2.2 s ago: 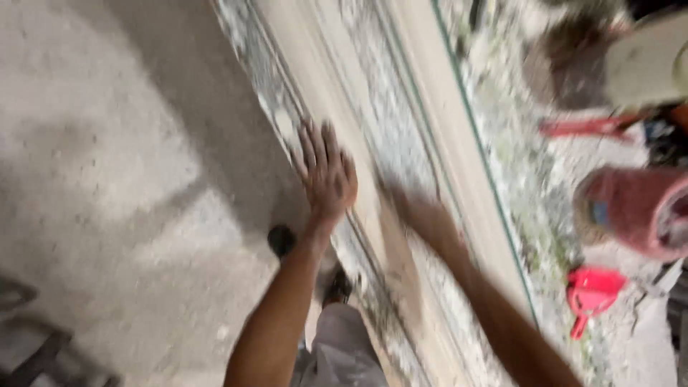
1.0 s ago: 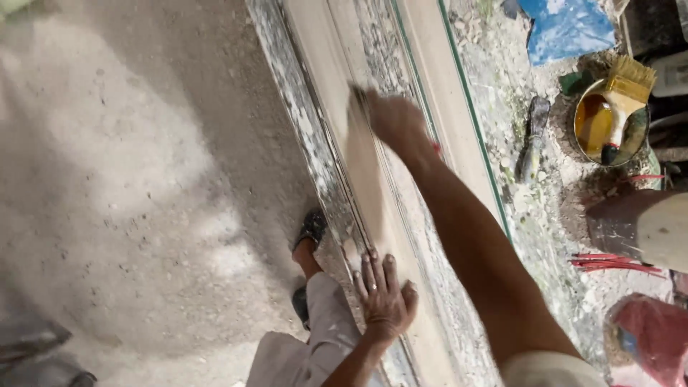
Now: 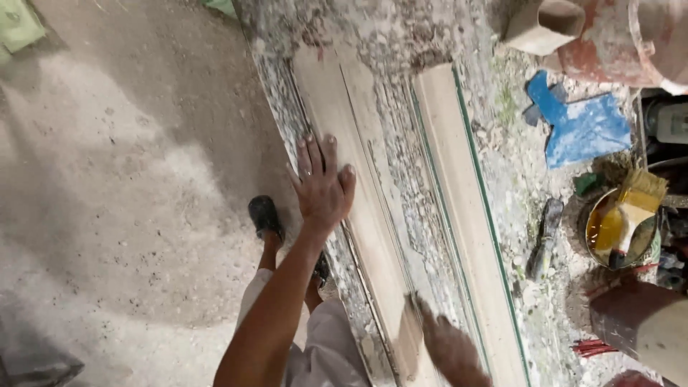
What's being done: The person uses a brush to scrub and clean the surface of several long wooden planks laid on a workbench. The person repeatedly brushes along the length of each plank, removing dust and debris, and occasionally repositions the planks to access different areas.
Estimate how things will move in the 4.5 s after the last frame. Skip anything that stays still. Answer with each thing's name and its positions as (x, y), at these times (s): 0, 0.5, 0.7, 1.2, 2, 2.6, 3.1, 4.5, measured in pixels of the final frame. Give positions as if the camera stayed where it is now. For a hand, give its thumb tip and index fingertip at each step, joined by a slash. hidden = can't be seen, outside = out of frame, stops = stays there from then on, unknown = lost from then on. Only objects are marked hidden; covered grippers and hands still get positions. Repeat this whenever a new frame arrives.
red-handled metal scraper: (428, 320) (395, 192) (379, 160) (427, 170) (459, 381) (463, 385) (418, 244) (391, 181)
left hand: (350, 164)/(332, 134) (346, 157)/(328, 128) (345, 158)/(328, 131) (345, 155)/(329, 127) (357, 170)/(330, 139) (356, 164)/(329, 131) (345, 167)/(326, 138) (339, 160)/(318, 126)
right hand: (420, 319)/(416, 291) (381, 188)/(375, 165) (371, 157)/(364, 137) (415, 155)/(426, 137) (456, 369)/(459, 383) outside/(456, 372) (408, 253)/(409, 231) (395, 187)/(385, 169)

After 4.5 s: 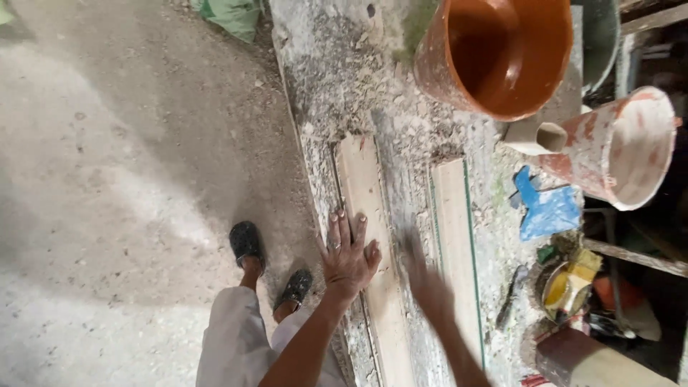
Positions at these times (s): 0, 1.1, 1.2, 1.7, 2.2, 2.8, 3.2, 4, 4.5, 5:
red-handled metal scraper: (414, 258) (433, 302) (433, 295) (413, 251) (411, 237) (424, 281) (434, 250) (374, 301) (383, 325) (384, 325)
left hand: (375, 239)/(363, 211) (381, 241)/(370, 214) (380, 242)/(370, 216) (383, 243)/(371, 217) (381, 242)/(371, 217) (392, 245)/(373, 217) (380, 271)/(352, 225) (453, 212)/(473, 196) (454, 229)/(463, 215) (465, 232)/(465, 213)
right hand: (417, 264)/(409, 246) (430, 297)/(431, 292) (429, 296)/(429, 290) (408, 283)/(412, 272) (404, 247)/(410, 235) (416, 289)/(421, 289) (428, 247)/(430, 219) (398, 308)/(403, 307) (409, 338)/(403, 338) (407, 337)/(401, 336)

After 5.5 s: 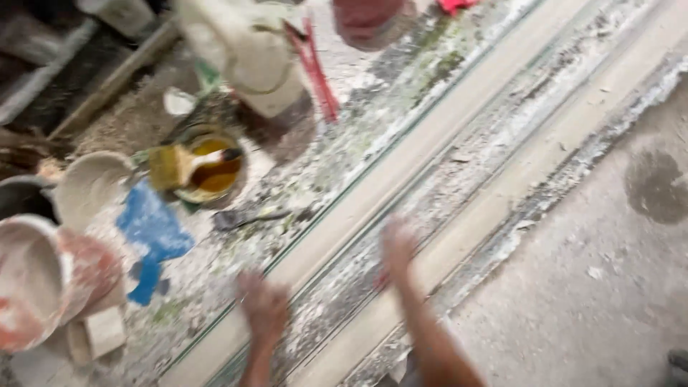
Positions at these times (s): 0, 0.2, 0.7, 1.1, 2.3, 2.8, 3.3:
red-handled metal scraper: (388, 254) (448, 199) (410, 241) (488, 141) (586, 58) (497, 154) (470, 194)
left hand: (284, 288)/(257, 273) (344, 229)/(326, 207) (344, 228)/(328, 205) (346, 227)/(329, 205) (345, 217)/(324, 197) (457, 110)/(438, 86) (458, 107)/(440, 86)
right hand: (392, 237)/(394, 220) (443, 159)/(432, 159) (409, 205)/(407, 210) (477, 110)/(470, 132) (593, 41)/(588, 39) (491, 139)/(499, 132) (465, 175)/(468, 164)

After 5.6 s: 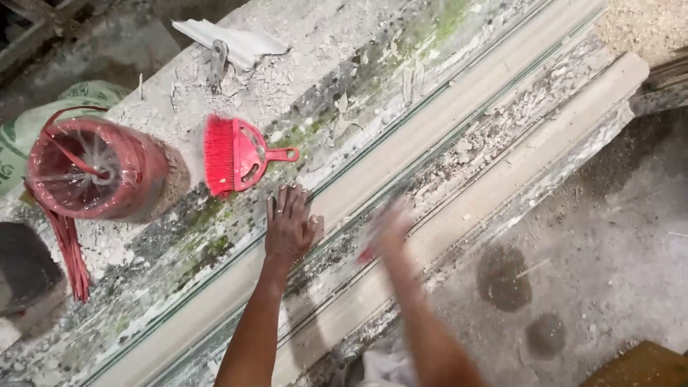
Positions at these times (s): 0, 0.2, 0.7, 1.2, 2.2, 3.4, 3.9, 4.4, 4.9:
red-handled metal scraper: (382, 231) (300, 304) (322, 289) (399, 235) (473, 176) (500, 133) (512, 121) (551, 92) (584, 70)
left hand: (315, 218)/(305, 191) (311, 221)/(302, 196) (312, 225)/(304, 197) (314, 222)/(304, 194) (314, 221)/(306, 195) (316, 220)/(308, 193) (420, 152)/(415, 123) (417, 153)/(419, 125) (420, 150)/(421, 122)
right hand: (403, 220)/(404, 206) (325, 279)/(323, 277) (353, 262)/(344, 264) (395, 239)/(391, 241) (468, 169)/(463, 173) (477, 146)/(503, 107) (514, 96)/(513, 99) (541, 74)/(540, 80) (560, 53)/(559, 61)

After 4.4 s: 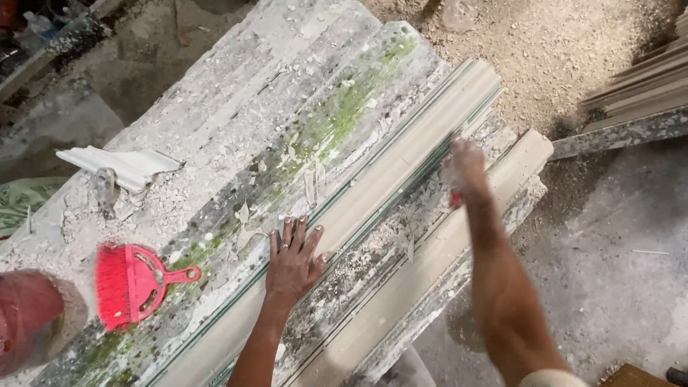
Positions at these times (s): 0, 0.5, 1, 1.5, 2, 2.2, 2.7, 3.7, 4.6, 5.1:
red-handled metal scraper: (457, 172) (485, 149) (519, 115) (471, 162) (421, 220) (339, 278) (362, 272) (349, 286) (388, 264) (394, 269)
left hand: (322, 255)/(320, 227) (325, 252)/(322, 224) (324, 252)/(321, 224) (322, 259)/(321, 228) (325, 253)/(322, 226) (322, 255)/(321, 228) (322, 259)/(321, 231) (332, 319)/(335, 290) (379, 275)/(400, 254) (388, 270)/(409, 250)
right hand: (443, 157)/(448, 157) (460, 134)/(463, 137) (499, 102)/(500, 113) (475, 138)/(475, 131) (452, 191)/(442, 191) (386, 238)/(378, 234) (368, 251)/(378, 243) (371, 269)/(382, 265) (481, 333)/(473, 325) (537, 269)/(525, 265)

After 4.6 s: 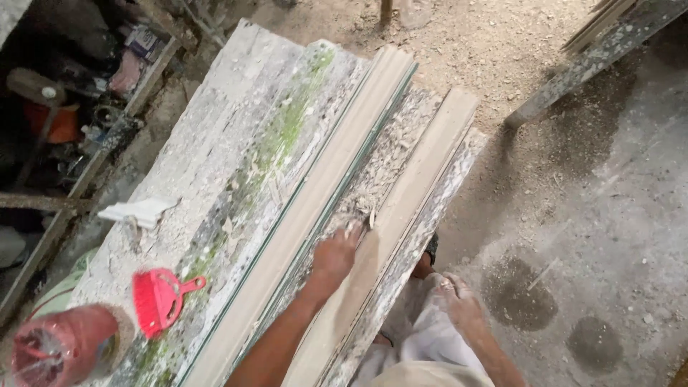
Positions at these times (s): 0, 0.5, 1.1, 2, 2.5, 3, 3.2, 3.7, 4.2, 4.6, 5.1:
red-handled metal scraper: (346, 239) (345, 239) (397, 146) (391, 159) (400, 144) (398, 130) (408, 108) (414, 119) (415, 87) (422, 158) (349, 214)
left hand: (341, 250)/(354, 228) (341, 242)/(357, 220) (390, 160)/(401, 145) (387, 175)/(397, 157) (396, 154)/(403, 141) (399, 140)/(405, 124) (403, 123)/(411, 107) (402, 135)/(415, 115) (411, 94)/(414, 91) (424, 204)/(412, 178) (319, 221)/(294, 210)
right hand: (443, 280)/(441, 277) (490, 210)/(485, 210) (507, 198)/(503, 200) (538, 197)/(531, 202) (516, 185)/(512, 192) (518, 195)/(512, 201) (522, 183)/(515, 190) (538, 177)/(528, 182) (514, 158)/(509, 161) (419, 145)/(419, 151) (351, 178)/(360, 171)

